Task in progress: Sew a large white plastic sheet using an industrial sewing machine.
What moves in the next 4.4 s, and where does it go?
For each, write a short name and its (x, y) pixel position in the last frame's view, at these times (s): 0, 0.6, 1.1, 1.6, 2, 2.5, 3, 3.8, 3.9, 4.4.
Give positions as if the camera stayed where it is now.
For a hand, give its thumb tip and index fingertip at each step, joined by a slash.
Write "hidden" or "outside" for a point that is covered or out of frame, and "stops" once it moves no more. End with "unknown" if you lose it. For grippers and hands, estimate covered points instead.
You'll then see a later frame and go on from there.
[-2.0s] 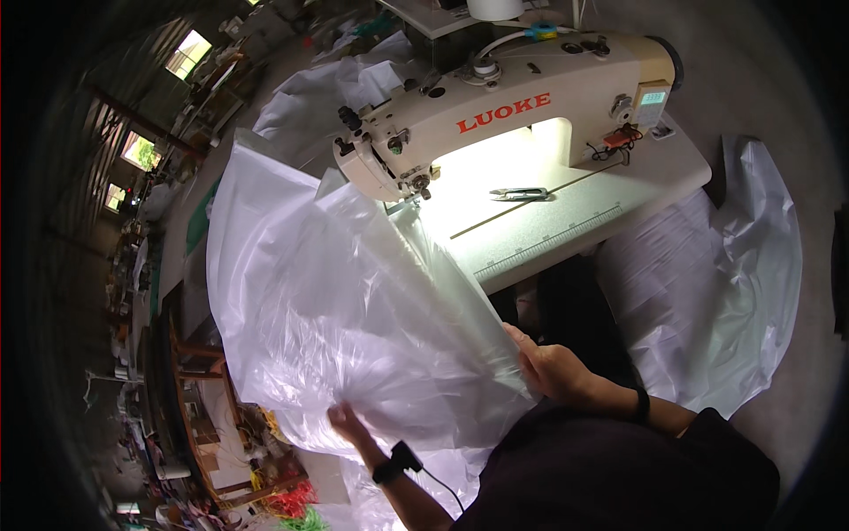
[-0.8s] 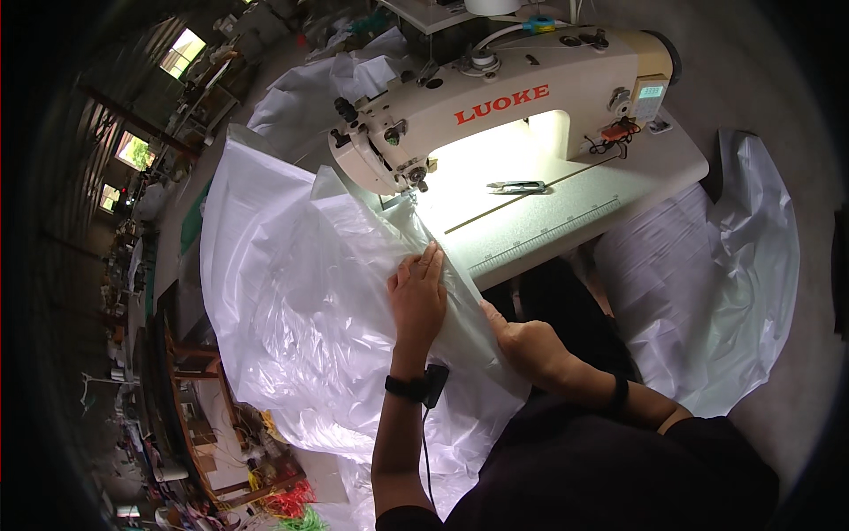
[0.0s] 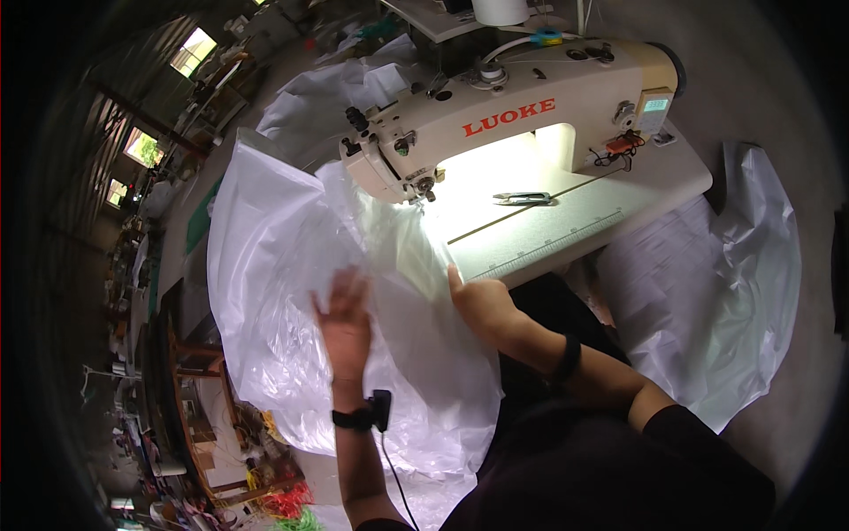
large translucent white plastic sheet: (348, 312) (356, 307) (352, 326) (368, 355) (370, 359) (376, 361) (363, 341) (340, 329) (342, 328) (370, 341)
left hand: (359, 312)/(356, 284) (288, 356)/(264, 357) (246, 414)/(251, 411) (233, 484)/(229, 481) (462, 440)/(430, 406) (543, 386)/(543, 382) (436, 406)/(398, 396) (335, 367)/(332, 385) (339, 350)/(330, 363) (341, 396)/(341, 405)
right hand: (466, 297)/(454, 267) (470, 374)/(472, 361) (504, 389)/(503, 388) (561, 395)/(561, 384) (522, 372)/(517, 370) (521, 352)/(519, 320) (517, 370)/(496, 339) (453, 290)/(449, 267) (445, 271)/(444, 248) (522, 372)/(515, 368)

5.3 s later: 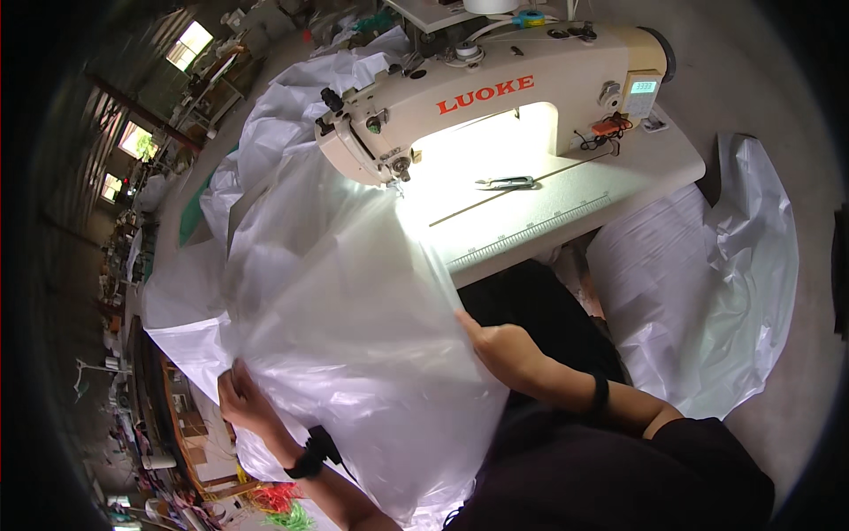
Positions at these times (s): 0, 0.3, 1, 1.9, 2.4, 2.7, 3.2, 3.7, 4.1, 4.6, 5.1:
large translucent white plastic sheet: (345, 325) (331, 303) (346, 318) (332, 306) (306, 297) (294, 287) (287, 304) (270, 294) (275, 285) stops
left hand: (236, 365)/(235, 371) (246, 315)/(243, 323) (263, 336)/(261, 339) (274, 421)/(261, 408) (251, 340)/(251, 332) (261, 325)/(270, 309) (391, 295)/(372, 269) (337, 245)/(340, 231) (415, 247)/(408, 241) (406, 219)/(405, 213) (413, 216)/(408, 211)
right hand: (484, 345)/(462, 308) (452, 275)/(437, 253) (499, 353)/(506, 351) (497, 367)/(473, 333) (443, 272)/(438, 251) (427, 232)/(436, 233) (448, 256)/(441, 250) (427, 232)/(429, 232) (427, 228)/(427, 221) (427, 221)/(432, 220) (424, 221)/(429, 224)

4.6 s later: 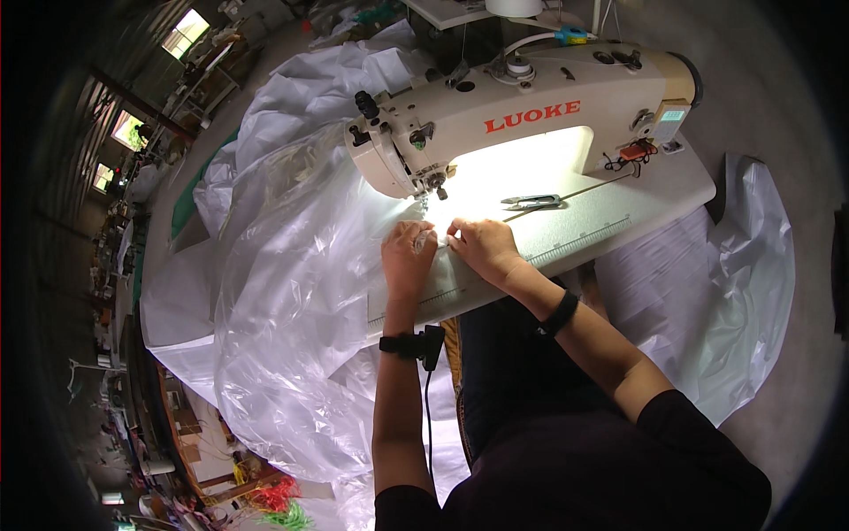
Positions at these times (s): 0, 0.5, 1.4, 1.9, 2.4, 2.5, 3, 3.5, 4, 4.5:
large translucent white plastic sheet: (289, 299) (288, 301) (285, 302) (287, 299) (288, 298) (285, 299) (284, 300) (286, 301) (272, 306) (300, 305)
left hand: (429, 235)/(427, 229) (436, 232)/(430, 226) (431, 235)/(427, 235) (433, 227)/(421, 228) (411, 235)/(422, 219) (408, 231)/(419, 216) (404, 226)/(417, 210) (408, 224)/(420, 207) (335, 272)/(332, 239) (280, 374)/(278, 377)
right hand: (450, 238)/(454, 237) (449, 240)/(454, 242) (443, 234)/(448, 231) (456, 229)/(458, 227) (454, 225)/(447, 219) (454, 223)/(448, 217) (451, 216)/(442, 211) (450, 212)/(438, 205) (452, 222)/(444, 208) (397, 368)/(389, 366)

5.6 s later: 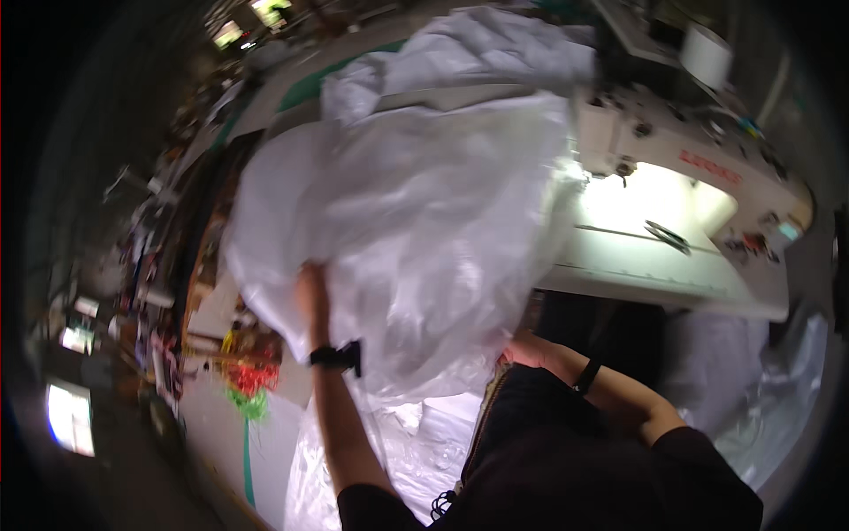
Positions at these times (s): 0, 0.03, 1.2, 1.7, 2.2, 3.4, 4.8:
large translucent white plastic sheet: (405, 246) (406, 246) (423, 289) (453, 298) (436, 300) (464, 306) (482, 292)
left hand: (332, 264)/(333, 268) (315, 272)/(315, 276) (193, 326)/(188, 324) (382, 258)/(376, 227) (371, 254)/(353, 228) (518, 392)/(520, 390) (582, 247)/(587, 226)
right hand: (491, 344)/(478, 344) (489, 343)/(475, 343) (562, 368)/(554, 354) (558, 436)/(540, 420) (535, 357)/(540, 349) (589, 374)/(577, 380) (605, 322)/(609, 295)

